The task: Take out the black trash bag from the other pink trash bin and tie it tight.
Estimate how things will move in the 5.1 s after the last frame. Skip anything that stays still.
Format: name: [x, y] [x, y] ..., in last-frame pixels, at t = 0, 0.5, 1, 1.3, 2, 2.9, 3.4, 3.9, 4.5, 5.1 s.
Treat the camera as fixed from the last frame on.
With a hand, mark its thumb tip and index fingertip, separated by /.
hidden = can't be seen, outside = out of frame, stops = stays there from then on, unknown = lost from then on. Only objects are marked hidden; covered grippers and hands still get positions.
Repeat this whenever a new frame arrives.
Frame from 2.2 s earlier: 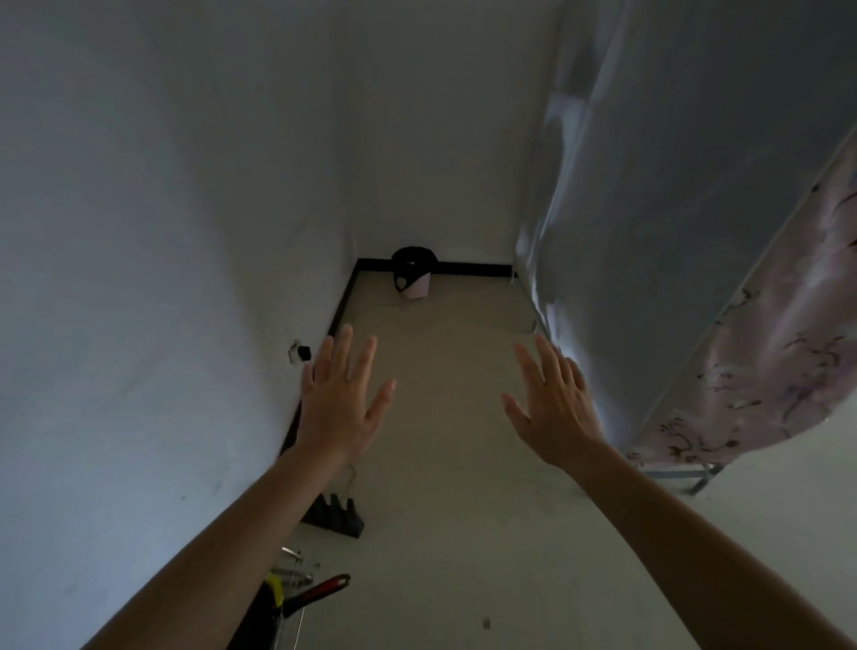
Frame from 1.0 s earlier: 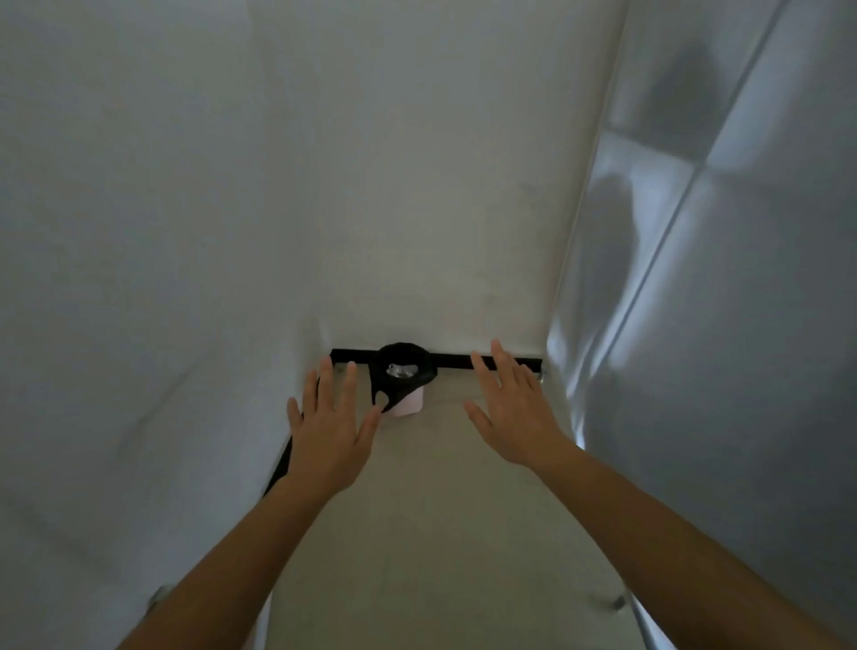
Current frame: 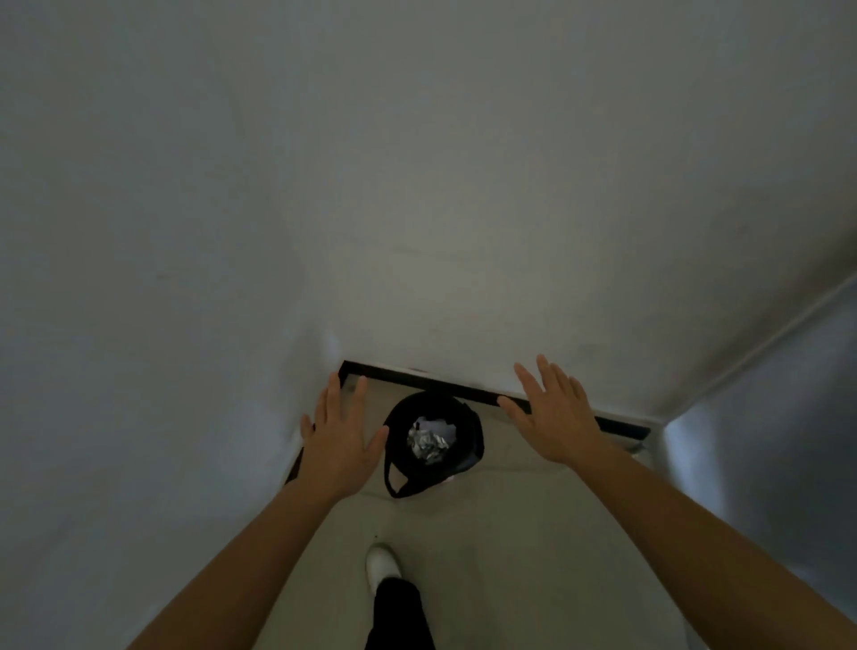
black plastic trash bag: [433, 440] [433, 440] [433, 440] [431, 430] [423, 420] [437, 433] [438, 428] [435, 437] [441, 437] [433, 443]
left hand: [387, 423]/[355, 375] [384, 412]/[365, 406] [400, 480]/[406, 484] [378, 459]/[383, 462] [385, 428]/[383, 425] [404, 404]/[402, 404] [383, 408]/[382, 413] [421, 462]/[376, 469] [402, 414]/[409, 424] [376, 424]/[383, 437]
right hand: [506, 393]/[520, 361] [469, 396]/[487, 391] [477, 436]/[473, 444] [482, 427]/[483, 438] [457, 413]/[456, 416] [471, 456]/[479, 452] [478, 426]/[482, 432] [467, 422]/[471, 417] [447, 444]/[479, 423] [455, 399]/[454, 406]

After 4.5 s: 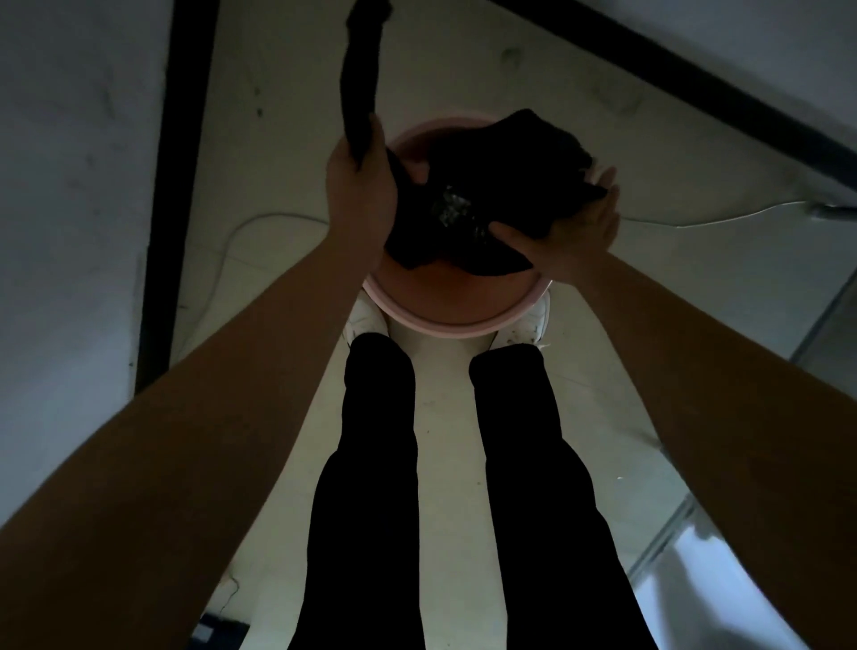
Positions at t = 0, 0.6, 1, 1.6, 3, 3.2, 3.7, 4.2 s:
black plastic trash bag: [479, 201] [456, 224] [469, 224] [458, 226] [422, 375] [391, 640] hidden hidden
left hand: [374, 129]/[395, 169] [293, 154]/[322, 195] [313, 183]/[323, 205] [317, 220]/[317, 217] [172, 135]/[215, 164] outside/[25, 385] unknown
right hand: [490, 224]/[586, 165] [552, 94]/[539, 112] [545, 129]/[566, 112] [490, 187]/[582, 196] [544, 302]/[538, 260] [658, 534]/[595, 466] unknown

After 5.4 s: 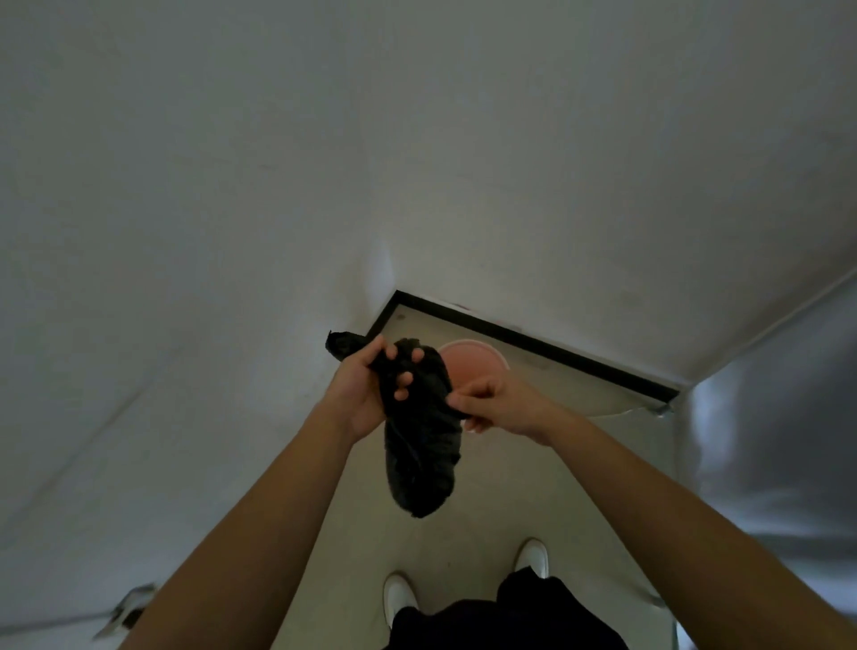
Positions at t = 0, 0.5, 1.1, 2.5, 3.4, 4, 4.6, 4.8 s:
black plastic trash bag: [422, 436] [433, 400] [453, 373] [440, 358] [460, 399] [422, 399] [446, 387] [428, 371]
left hand: [386, 339]/[395, 359] [418, 295]/[413, 331] [383, 267]/[384, 297] [408, 307]/[392, 289] [406, 334]/[411, 308] [399, 277]/[421, 312] [370, 285]/[387, 315] [375, 302]/[384, 318]
right hand: [452, 405]/[448, 408] [452, 359]/[445, 354] [463, 330]/[450, 345] [466, 294]/[489, 282] [442, 325]/[452, 337] [477, 257]/[457, 300] [478, 267]/[465, 278] [490, 265]/[486, 273]

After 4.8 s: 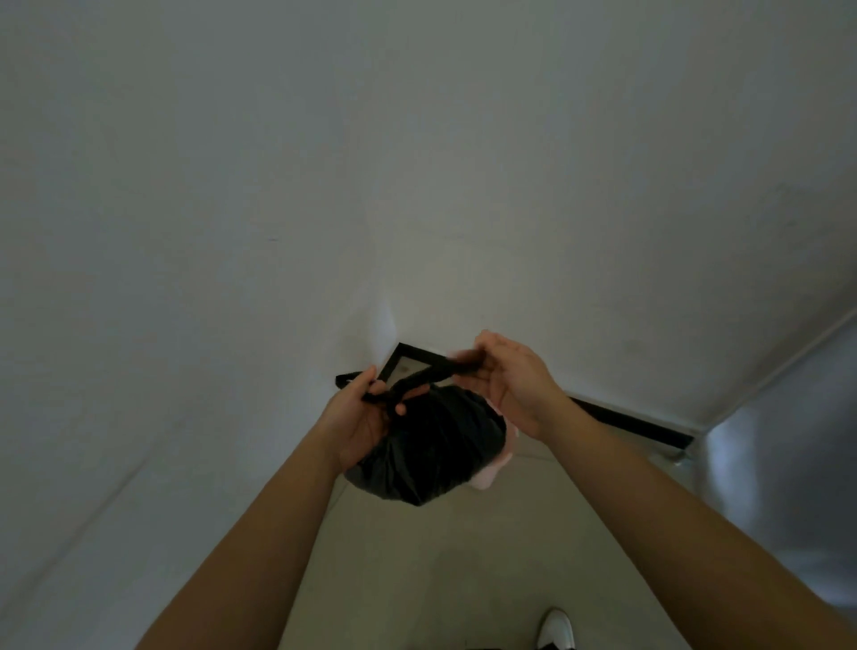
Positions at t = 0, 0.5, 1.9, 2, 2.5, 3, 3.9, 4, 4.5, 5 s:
black plastic trash bag: [428, 445] [334, 463] [435, 459] [436, 458] [439, 445] [400, 434] [424, 432] [423, 426] [367, 445] outside
left hand: [374, 373]/[383, 392] [356, 387]/[365, 403] [369, 368]/[364, 364] [363, 365]/[353, 372] [386, 348]/[392, 358] [387, 362]/[372, 355] [380, 366]/[376, 360] [379, 363]/[375, 356] [270, 469]/[263, 465] outside
right hand: [485, 336]/[481, 345] [483, 335]/[473, 353] [421, 406]/[423, 389] [415, 403]/[422, 393] [426, 394]/[431, 386] [438, 394]/[431, 388] [455, 368]/[458, 373] [450, 365]/[452, 369] [403, 414]/[399, 412] outside

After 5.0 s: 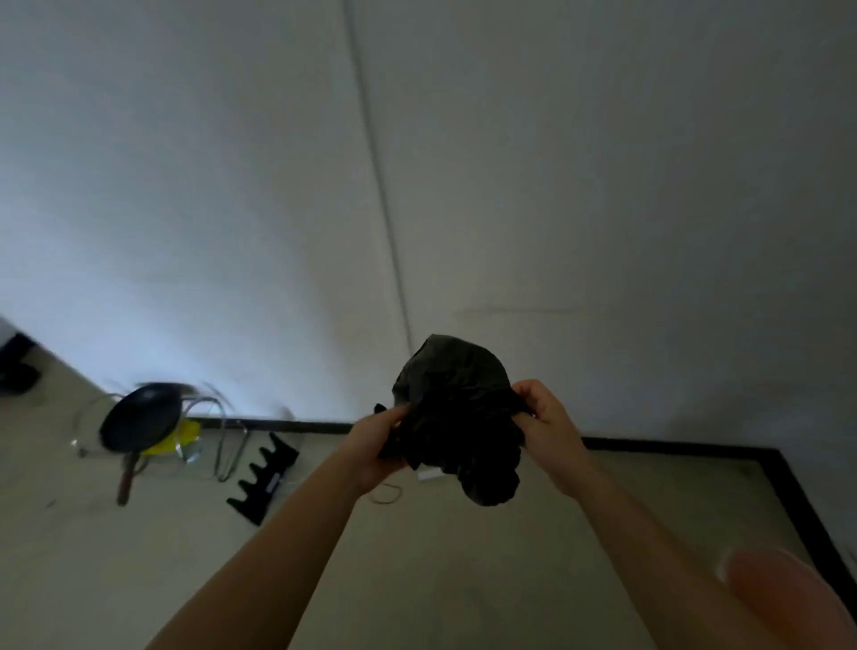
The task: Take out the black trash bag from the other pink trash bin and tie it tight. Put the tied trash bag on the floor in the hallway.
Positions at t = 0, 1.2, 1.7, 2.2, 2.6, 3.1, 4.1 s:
black plastic trash bag: [458, 415] outside outside outside outside outside [54, 361]
left hand: [414, 409]/[423, 417] outside outside outside outside outside outside
right hand: [510, 413]/[504, 409] outside outside outside outside outside [27, 342]/[39, 342]

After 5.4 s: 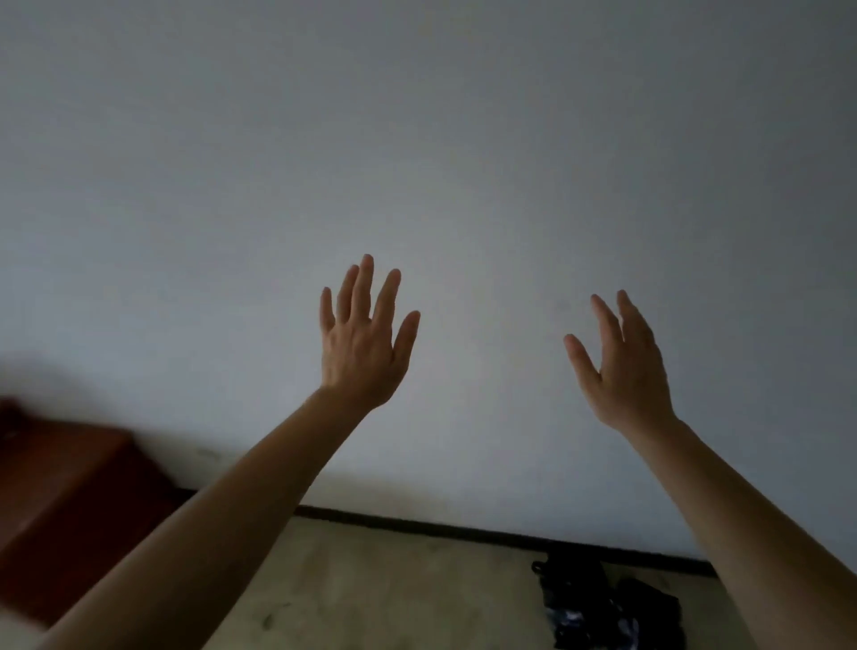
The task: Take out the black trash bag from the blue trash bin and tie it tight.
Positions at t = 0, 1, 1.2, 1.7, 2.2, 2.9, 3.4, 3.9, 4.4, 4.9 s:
left hand: [411, 317]/[392, 279] outside outside outside outside outside outside outside outside outside
right hand: [571, 339]/[595, 300] outside outside outside outside outside outside outside outside outside

